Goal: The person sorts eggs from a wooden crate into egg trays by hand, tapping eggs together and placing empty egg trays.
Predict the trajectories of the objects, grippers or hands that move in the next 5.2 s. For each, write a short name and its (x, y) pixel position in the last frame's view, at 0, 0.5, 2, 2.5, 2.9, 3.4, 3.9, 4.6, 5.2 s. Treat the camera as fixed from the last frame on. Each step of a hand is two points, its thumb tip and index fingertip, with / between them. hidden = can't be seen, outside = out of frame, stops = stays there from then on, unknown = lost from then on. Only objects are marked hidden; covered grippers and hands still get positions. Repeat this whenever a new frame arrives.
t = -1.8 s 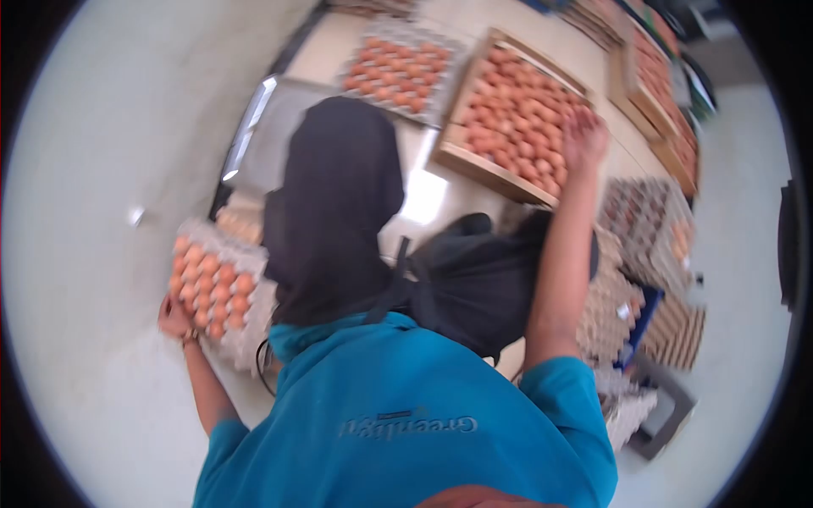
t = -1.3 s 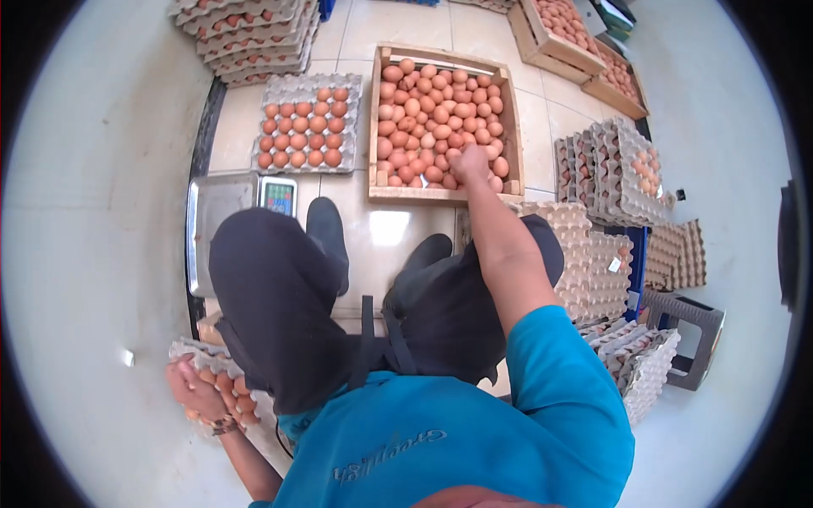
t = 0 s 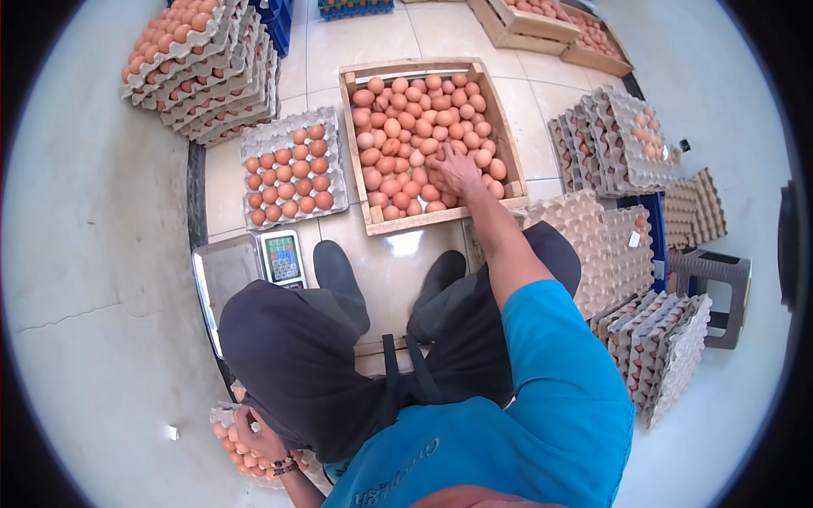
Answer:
pale brown egg: hidden (389, 112) (391, 172) (332, 126) (258, 99) (140, 168) (160, 165) (155, 369) (289, 485)
reddish brown egg: hidden (412, 135) (357, 186) (308, 176) (248, 155) (144, 215) (154, 208) (163, 422) (300, 501)
brown egg: hidden (417, 109) (409, 209) (397, 174) (388, 163) (300, 146) (283, 140) stops
left hand: (252, 409)/(250, 407) (178, 316)/(182, 304) (404, 206)/(400, 158) (320, 130)/(347, 141) (217, 113)/(261, 85) (106, 193)/(134, 149) (117, 185)/(149, 146) (158, 412)/(138, 375) (293, 488)/(280, 493)
right hand: (442, 181)/(437, 165) (413, 100)/(404, 103) (417, 139)/(371, 174) (416, 152)/(379, 157) (401, 151)/(387, 151) (293, 146)/(300, 134) (280, 123)/(279, 120) (427, 139)/(417, 133) (424, 140)/(418, 132)

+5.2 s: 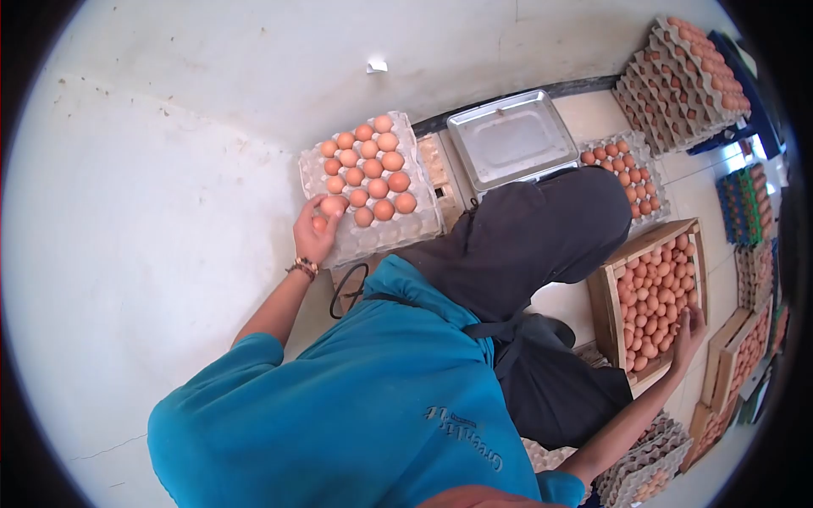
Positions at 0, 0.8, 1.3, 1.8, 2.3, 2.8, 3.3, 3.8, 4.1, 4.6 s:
pale brown egg: (333, 207) (342, 223) stops
reddish brown egg: (319, 222) (300, 160) hidden hidden hidden hidden hidden hidden hidden hidden
left hand: (339, 214)/(324, 197) (295, 148)/(298, 152) (305, 134)/(299, 127) (712, 225)/(716, 217) (649, 303)/(661, 288) (655, 306)/(670, 292) (657, 311)/(673, 298) (659, 312)/(672, 297) (673, 296)/(682, 287) (724, 304)/(720, 304)
right hand: (687, 308)/(688, 301) (687, 313)/(689, 305) (692, 321)/(694, 320) (652, 335)/(662, 340) (657, 304)/(675, 295) (655, 299)/(675, 294) (663, 298)/(675, 294) (662, 295)/(671, 295) (679, 296)/(685, 301) (711, 300)/(725, 289)

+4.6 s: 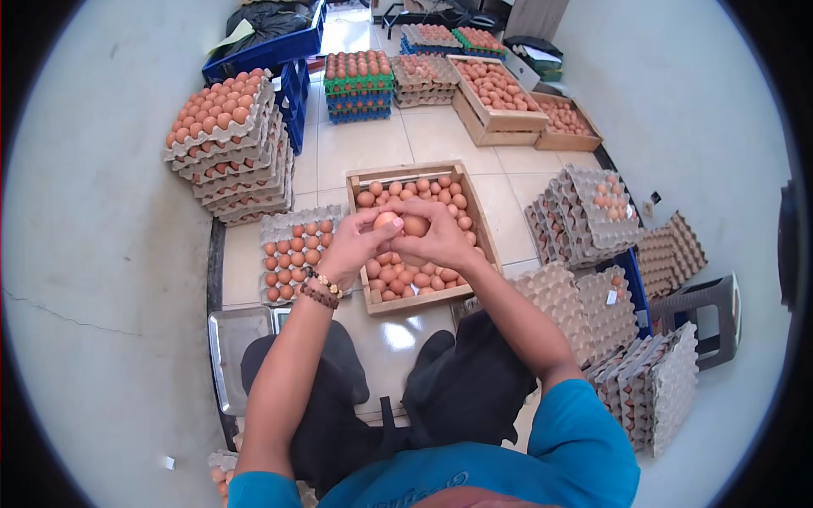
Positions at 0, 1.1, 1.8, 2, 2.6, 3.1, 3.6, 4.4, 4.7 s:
light brown egg: (387, 225) (387, 248) (362, 200) (359, 235) (252, 283) (231, 507) outside stops
light brown egg: (414, 225) (430, 242) (429, 228) (398, 222) (411, 231) (407, 241) (406, 237) (326, 484) outside
brown egg: hidden hidden hidden (416, 247) (416, 254) (418, 255) (417, 251) (377, 376) (360, 425)
left hand: (396, 219)/(401, 212) (416, 242)/(414, 234) (358, 210)/(360, 203) (395, 236)/(385, 206) (230, 268)/(255, 248) (234, 503)/(222, 497) outside (349, 478)/(321, 457) outside
right hand: (388, 242)/(383, 211) (424, 208)/(422, 208) (461, 195)/(420, 201) (415, 215)/(394, 228) (433, 213)/(401, 218) (421, 214)/(400, 229) (418, 213)/(402, 228) (345, 462)/(356, 463) (333, 413)/(349, 426)

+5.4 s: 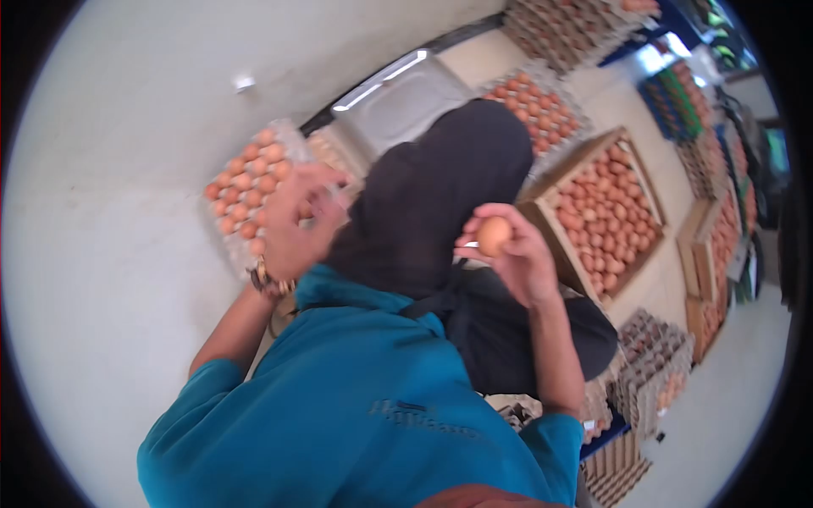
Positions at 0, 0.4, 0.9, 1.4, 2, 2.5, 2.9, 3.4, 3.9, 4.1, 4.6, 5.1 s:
brown egg: (494, 235) (473, 250) (256, 188) (316, 225) hidden hidden hidden hidden hidden hidden hidden hidden
left hand: (341, 200)/(342, 174) (481, 275)/(483, 232) (242, 186)/(259, 184) (322, 238)/(319, 217) (308, 212)/(312, 197) (337, 199)/(336, 182) (343, 205)/(342, 189) (339, 206)/(337, 193) (344, 203)/(337, 198) (343, 206)/(339, 200) (341, 205)/(340, 202) (331, 204)/(335, 197)
right hand: (507, 246)/(480, 211) (457, 278)/(489, 227) (602, 212)/(593, 200) (667, 221)/(657, 209) (600, 258)/(615, 265) (586, 260)/(610, 257) (590, 265)/(609, 257) (591, 269)/(605, 259) (596, 266)/(603, 262) stops

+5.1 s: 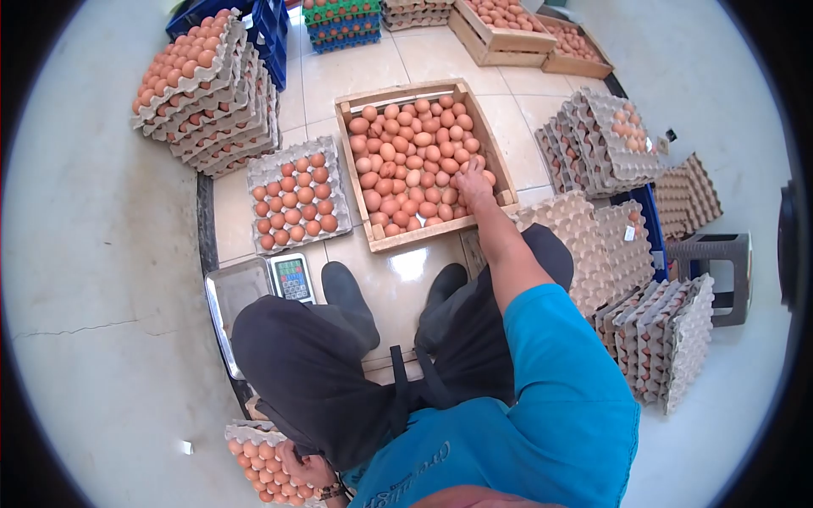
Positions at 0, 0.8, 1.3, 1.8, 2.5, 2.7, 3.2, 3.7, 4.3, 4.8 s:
brown egg: hidden hidden (423, 136) (391, 259) (231, 438) (233, 440) (235, 251) (268, 169) (271, 176) (271, 176)
pale brown egg: hidden (446, 146) (430, 108) (404, 207) (430, 216) (433, 212) (451, 199) (422, 195) (389, 212) (315, 226)
light brown egg: hidden hidden hidden (379, 216) (393, 229) (395, 225) (416, 208) (396, 200) (370, 221) (384, 240)
reddish brown egg: hidden hidden (444, 128) (429, 240) (439, 253) (441, 247) (453, 235) (423, 221) (411, 243) (422, 261)
left hand: (299, 445)/(294, 442) (279, 440)/(274, 434) (248, 376)/(239, 365) (387, 256)/(376, 238) (214, 459)/(214, 430) (217, 461)/(213, 431) (239, 254)/(229, 242) (269, 172)/(265, 162) (390, 243)/(405, 188) (346, 249)/(351, 205)
right hand: (469, 188)/(462, 175) (441, 145)/(447, 140) (441, 100)/(425, 102) (432, 196)/(384, 193) (456, 215)/(400, 199) (456, 214)/(402, 193) (475, 192)/(425, 177) (444, 178)/(403, 176) (413, 201)/(379, 200) (407, 247)/(371, 222)

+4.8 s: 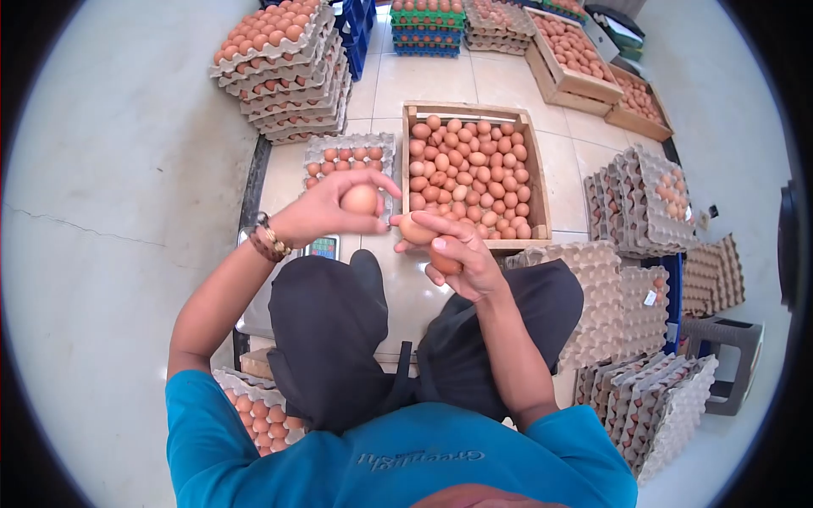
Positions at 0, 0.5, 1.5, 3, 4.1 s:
pale brown egg: (361, 201) (362, 203) (252, 445) hidden hidden
light brown egg: (418, 229) (393, 208) (250, 430) hidden hidden
reddish brown egg: (446, 257) (446, 250) (433, 244) (391, 235) (308, 146)
left hand: (383, 228)/(396, 192) (400, 226)/(399, 197) (256, 431)/(242, 427) (220, 403)/(234, 398) (314, 152)/(307, 145)
right hand: (436, 240)/(410, 211) (455, 207)/(413, 203) (432, 220)/(426, 222) (397, 236)/(404, 208) (454, 207)/(455, 206)

